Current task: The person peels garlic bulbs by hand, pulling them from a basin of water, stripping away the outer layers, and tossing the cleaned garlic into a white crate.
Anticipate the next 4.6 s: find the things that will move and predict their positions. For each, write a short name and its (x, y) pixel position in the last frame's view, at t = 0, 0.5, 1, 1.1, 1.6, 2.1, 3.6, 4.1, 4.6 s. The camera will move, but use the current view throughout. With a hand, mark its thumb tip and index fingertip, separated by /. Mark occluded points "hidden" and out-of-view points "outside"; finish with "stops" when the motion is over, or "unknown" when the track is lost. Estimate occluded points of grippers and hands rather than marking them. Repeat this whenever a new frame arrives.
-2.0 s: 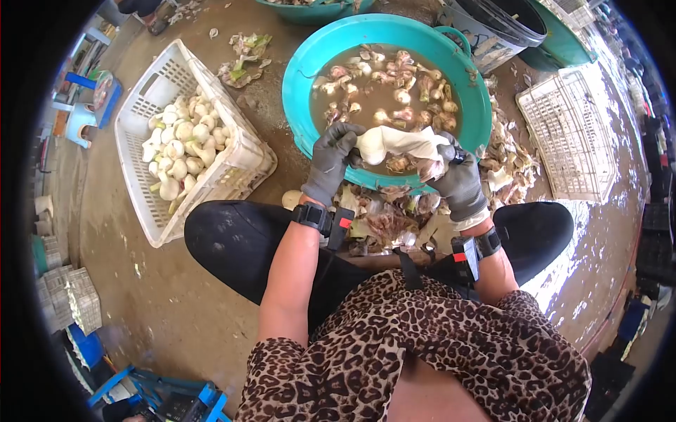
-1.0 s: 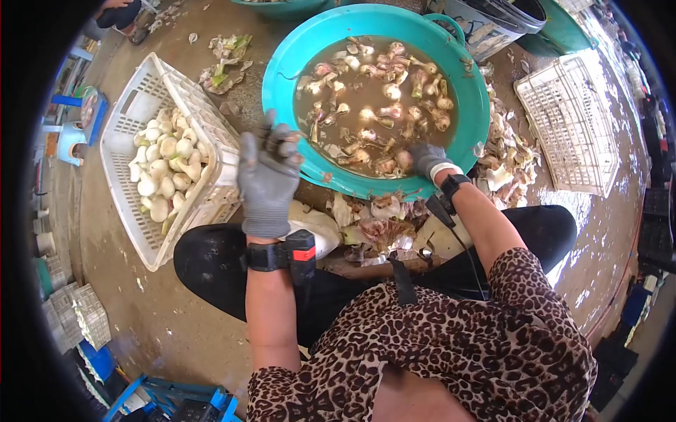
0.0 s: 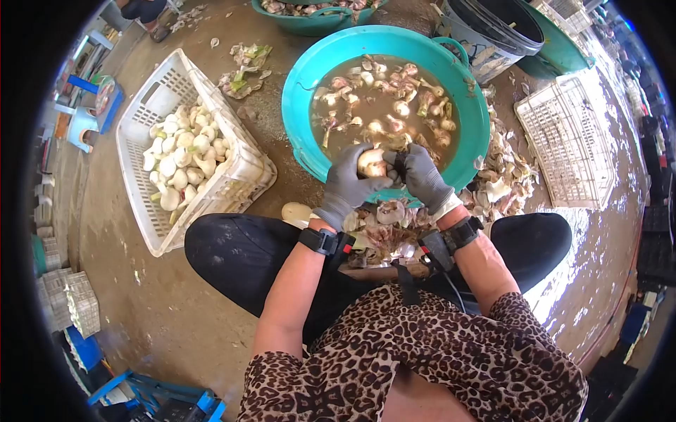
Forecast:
garlic bulb with green stem: (372, 162) (372, 163) (366, 165) (366, 158) (371, 165) (357, 157) hidden hidden hidden
small black-handled knife: (395, 158) (392, 158) (392, 173) (395, 171) (402, 171) (401, 166) (403, 155) (405, 159) hidden
left hand: (386, 178)/(368, 145) (379, 159)/(379, 153) (348, 144)/(367, 155) (356, 149)/(368, 155) (339, 144)/(337, 144) (365, 160)/(357, 153) (395, 180)/(374, 140) (387, 184)/(375, 147) (364, 157)/(371, 151)
right hand: (389, 152)/(388, 161) (385, 151)/(385, 161) (382, 169)/(380, 159) (385, 168)/(382, 158) (393, 172)/(388, 167) (406, 168)/(402, 171) (397, 146)/(398, 155) (399, 153)/(397, 162) (395, 159)/(390, 158)

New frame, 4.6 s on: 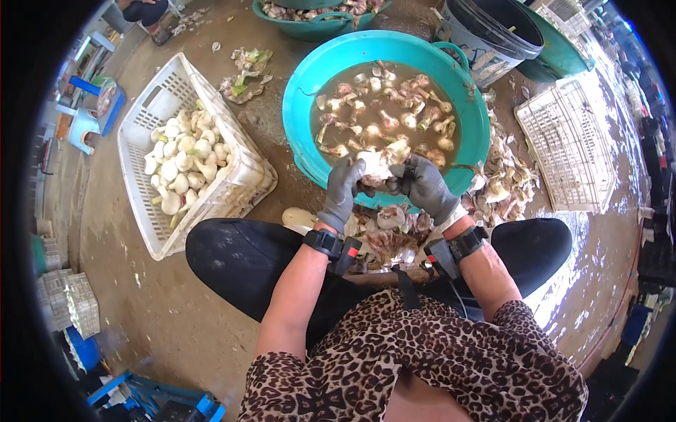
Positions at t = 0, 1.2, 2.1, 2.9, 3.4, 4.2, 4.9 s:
small black-handled knife: hidden hidden (399, 166) (413, 164) (415, 161) hidden hidden
left hand: (364, 163)/(371, 157) (365, 162)/(359, 158) (361, 169)/(368, 160) (359, 169)/(371, 161) (358, 167)/(371, 158) (372, 163)/(378, 158) (386, 159)/(390, 152)
right hand: (396, 165)/(391, 164) (400, 180)/(395, 171) (392, 160)/(400, 153) (406, 158)/(403, 158) (412, 155)/(412, 152) (451, 184)/(448, 175) (460, 187)/(455, 182)

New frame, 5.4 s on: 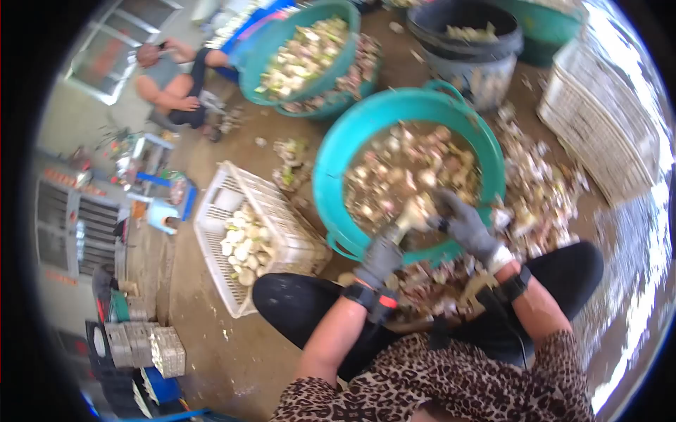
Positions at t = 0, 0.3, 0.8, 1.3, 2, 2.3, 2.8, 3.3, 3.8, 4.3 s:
garlic bulb with thin stem: (415, 214) (433, 227) (422, 239) (335, 195) (262, 178) stops
garlic bulb with yellowish stem: hidden hidden hidden hidden (387, 231) (382, 233) (380, 236) (378, 237) (379, 245) (374, 237)
small black-handled knife: (435, 222) hidden hidden hidden hidden hidden (393, 232) (396, 235) (396, 239) (397, 243)
left hand: (400, 229)/(406, 219) (410, 247)/(422, 245) (402, 261)/(416, 261) (314, 207)/(320, 202) (337, 236)/(347, 229) (379, 251)/(360, 219) (390, 241)/(382, 224) (383, 239)/(383, 228) (362, 226)/(382, 241) (373, 231)/(384, 234)
right hand: (431, 221)/(436, 193) (441, 221)/(440, 216) (432, 226)/(431, 226) (438, 259)/(436, 254) (396, 238)/(400, 232) (401, 238)/(393, 230) (384, 230)/(388, 224) (387, 230)/(395, 237) (395, 246)/(386, 235) (388, 242)/(390, 234)

